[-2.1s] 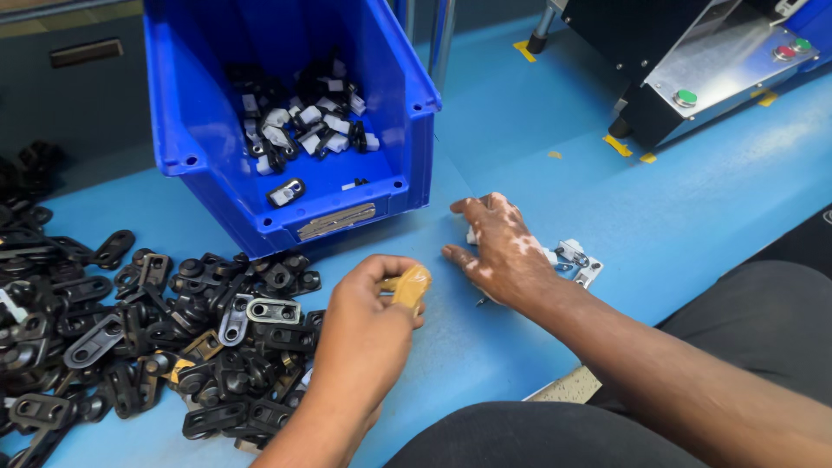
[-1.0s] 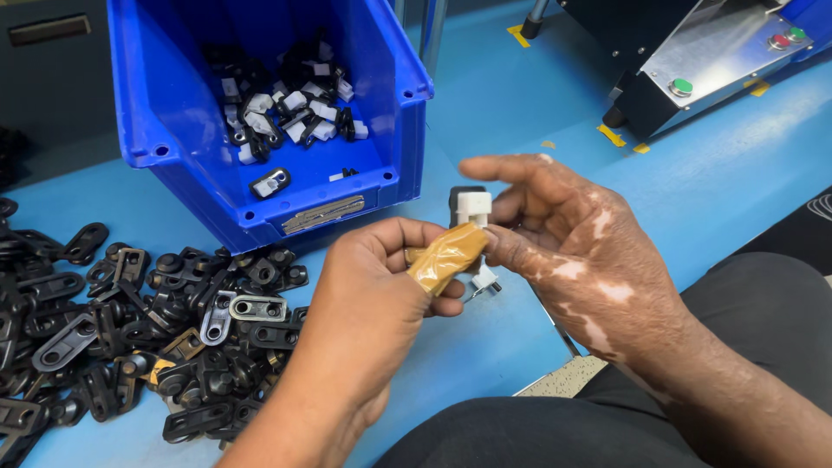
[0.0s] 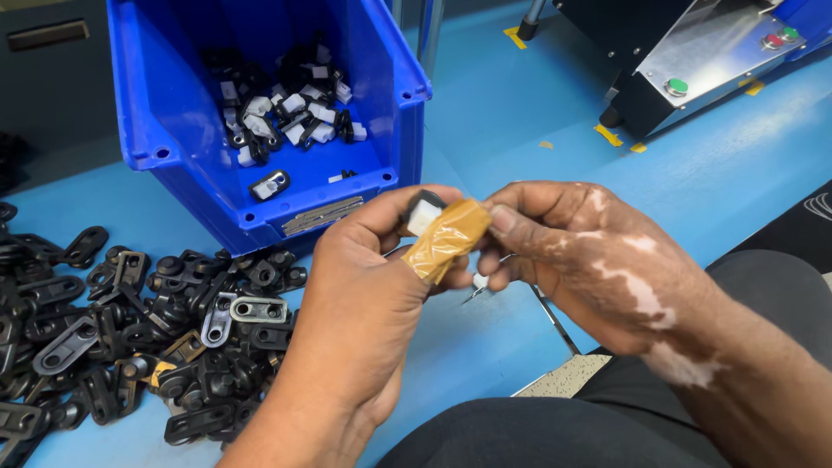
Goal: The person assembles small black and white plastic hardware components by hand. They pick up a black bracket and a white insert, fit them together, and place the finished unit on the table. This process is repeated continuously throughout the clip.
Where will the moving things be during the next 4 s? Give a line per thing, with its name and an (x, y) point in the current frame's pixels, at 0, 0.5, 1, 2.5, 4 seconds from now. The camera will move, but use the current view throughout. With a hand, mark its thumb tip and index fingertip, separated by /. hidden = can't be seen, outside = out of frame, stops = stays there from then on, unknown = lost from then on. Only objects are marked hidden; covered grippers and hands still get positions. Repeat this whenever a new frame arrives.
black oval bracket: (424, 205) (470, 234) (465, 241) (438, 282) (411, 203)
white plastic insert with metal tab: (424, 218) (453, 251) (455, 290) (440, 292) hidden
left hand: (465, 239)/(468, 212) (416, 224)/(442, 230) (452, 286)/(458, 251) (443, 334)/(453, 277) (385, 232)/(382, 208)
right hand: (484, 221)/(467, 243) (498, 207)/(476, 227) (464, 263)/(468, 247) (455, 298)/(479, 304) (418, 215)/(405, 214)

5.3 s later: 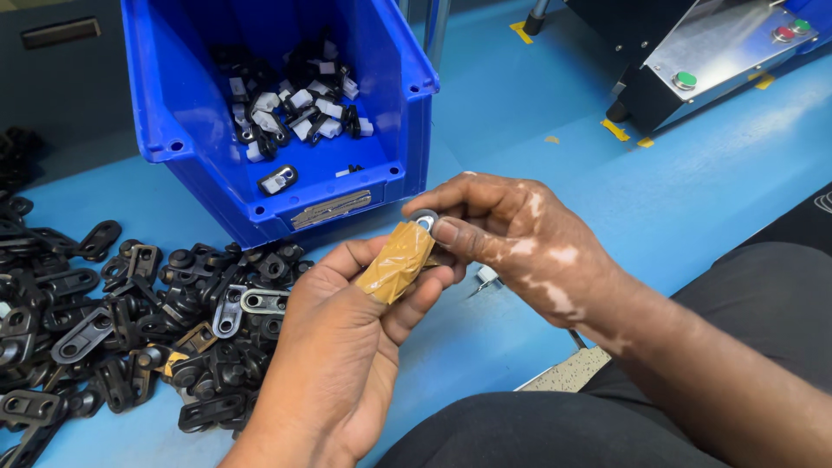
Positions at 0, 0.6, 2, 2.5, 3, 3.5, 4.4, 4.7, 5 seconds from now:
black oval bracket: (424, 221) (441, 256) (373, 277) (394, 280) (415, 290) (422, 277) (420, 229) (434, 210) (434, 256)
white plastic insert with metal tab: (425, 226) (417, 255) (449, 264) (435, 263) (443, 254) (445, 253) (431, 194) (445, 200) (447, 210)
black oval bracket: hidden hidden (376, 254) (419, 325) stops
left hand: (401, 257)/(412, 253) (382, 234)/(418, 244) (355, 303)/(359, 257) (366, 328)/(391, 267) (384, 296)/(408, 257) (379, 275)/(409, 278) (403, 238)/(395, 175) (401, 241)/(407, 211) (405, 223)/(403, 187)
right hand: (433, 233)/(410, 220) (444, 276)/(437, 244) (441, 303)/(424, 259) (425, 289)/(403, 239) (449, 270)/(424, 250) (458, 269)/(447, 247) (440, 224)/(441, 184) (457, 249)/(474, 180) (452, 245)/(466, 200)

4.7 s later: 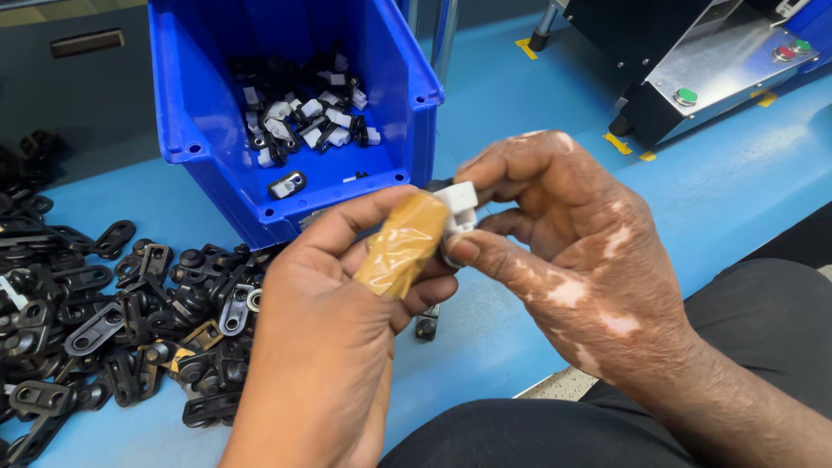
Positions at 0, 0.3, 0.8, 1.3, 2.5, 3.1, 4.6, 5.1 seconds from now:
black oval bracket: (445, 214) (442, 261) (434, 202) (432, 229) (430, 241) (446, 203) (437, 180) (458, 142)
white plastic insert with metal tab: (456, 205) (456, 217) (434, 209) (431, 241) (443, 231) (466, 195) (437, 168) (477, 144)
left hand: (412, 244)/(419, 216) (417, 226)/(416, 192) (436, 242)/(437, 196) (454, 262)/(433, 224) (403, 307)/(430, 265) (432, 259)/(439, 250) (424, 223)/(430, 209) (439, 202)/(441, 181)
right hand: (467, 253)/(485, 187) (462, 249)/(476, 206) (463, 240)/(469, 185) (453, 250)/(446, 255) (452, 258)/(431, 251) (472, 226)/(452, 218) (464, 206)/(439, 218) (471, 180)/(454, 185)

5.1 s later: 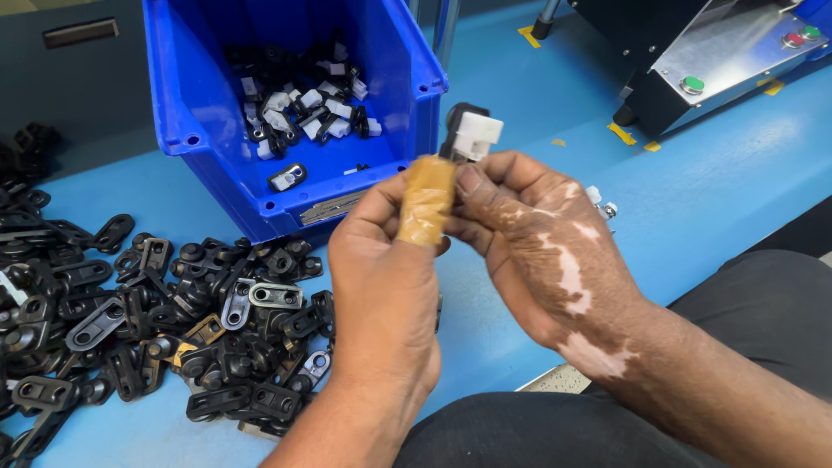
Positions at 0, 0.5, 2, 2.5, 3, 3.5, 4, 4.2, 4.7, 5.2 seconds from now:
black oval bracket: (458, 133) (457, 134) (460, 169) (462, 194) (369, 40) (375, 137) stops
white plastic insert with metal tab: (477, 135) (467, 132) (497, 160) (499, 180) (364, 61) (364, 145) stops
black oval bracket: (429, 319) (429, 319) (429, 319) (429, 319) (429, 319) (431, 251) (446, 253) (440, 267) (542, 223) (531, 236)
white plastic insert with metal tab: hidden hidden hidden hidden (545, 247) (549, 249) (466, 236) (467, 240) (592, 191) (625, 180)
left hand: (440, 194)/(441, 172) (430, 195)/(433, 167) (415, 205)/(440, 191) (419, 213)/(450, 211) (419, 329)/(416, 308) (419, 278)/(429, 241) (416, 276)/(442, 251) (409, 266)/(431, 261) (488, 274)/(481, 237) (522, 227)/(516, 214)
right hand: (472, 170)/(454, 176) (467, 170)/(446, 171) (473, 184)/(461, 153) (476, 195)/(470, 183) (469, 84)/(486, 24) (539, 256)/(534, 241) (472, 249)/(457, 222) (476, 256)/(465, 223) (584, 199)/(596, 175) (619, 188)/(619, 175)

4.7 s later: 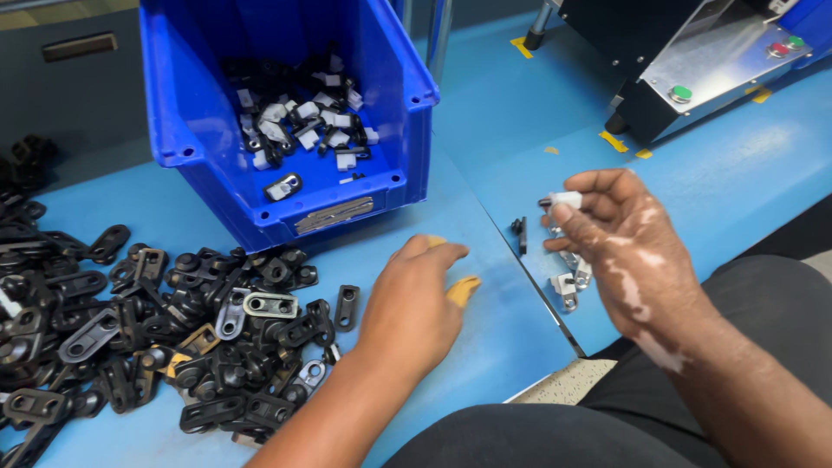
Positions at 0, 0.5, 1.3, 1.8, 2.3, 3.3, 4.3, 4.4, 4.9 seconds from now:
black oval bracket: (519, 235) (511, 248) (485, 184) (504, 207) (505, 225) (492, 220) (471, 245) (470, 233) (469, 219)
white plastic insert with metal tab: (566, 203) (597, 190) (520, 194) (512, 190) (501, 190) (519, 190) (495, 208) (506, 196) (514, 213)
left hand: (469, 287)/(461, 251) (503, 238)/(497, 226) (457, 192)/(486, 214) (470, 203)/(491, 202) (471, 213)/(483, 174) (461, 224)/(461, 201) (445, 244)/(452, 211) (437, 233)/(440, 210) (439, 216)/(433, 200)
right hand: (557, 211)/(569, 187) (591, 199)/(591, 185) (533, 211)/(526, 175) (520, 204)/(511, 174) (505, 196)/(495, 176) (503, 221)/(530, 174) (477, 244)/(476, 202) (485, 229)/(487, 198) (467, 230)/(485, 201)

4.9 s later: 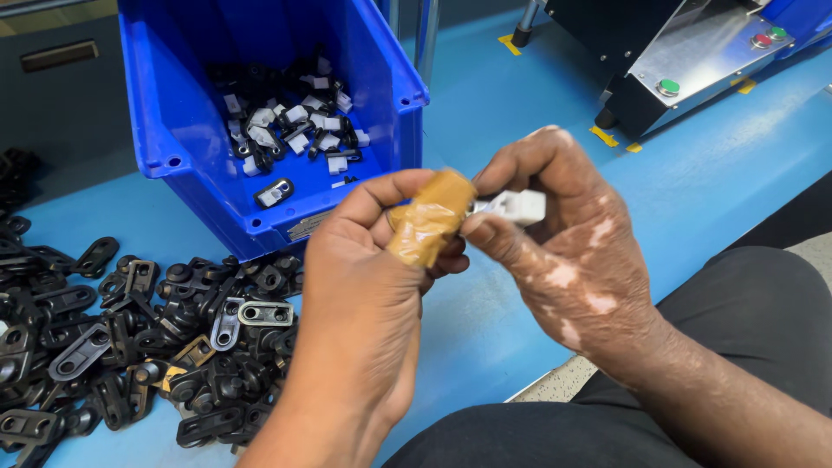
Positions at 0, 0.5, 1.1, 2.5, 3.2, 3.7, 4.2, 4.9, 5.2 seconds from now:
black oval bracket: (476, 211) (468, 212) (460, 213) (436, 254) (433, 258) (431, 259) (431, 260) (427, 265) (422, 267)
white plastic insert with metal tab: (520, 205) (468, 226) (474, 234) (438, 267) (434, 270) (432, 271) (432, 272) (427, 277) (423, 278)
left hand: (444, 208)/(438, 192) (433, 223)/(424, 179) (436, 200)/(435, 183) (405, 267)/(417, 238) (397, 275)/(415, 240) (400, 275)/(415, 243) (397, 275)/(415, 243) (392, 278)/(406, 248) (388, 277)/(403, 248)
right hand: (473, 222)/(491, 193) (465, 246)/(471, 211) (454, 273)/(481, 214) (619, 229)/(607, 206) (588, 262)/(586, 183) (569, 349)/(604, 144) (523, 323)/(557, 171) (463, 320)/(485, 246) (463, 323)/(482, 249)

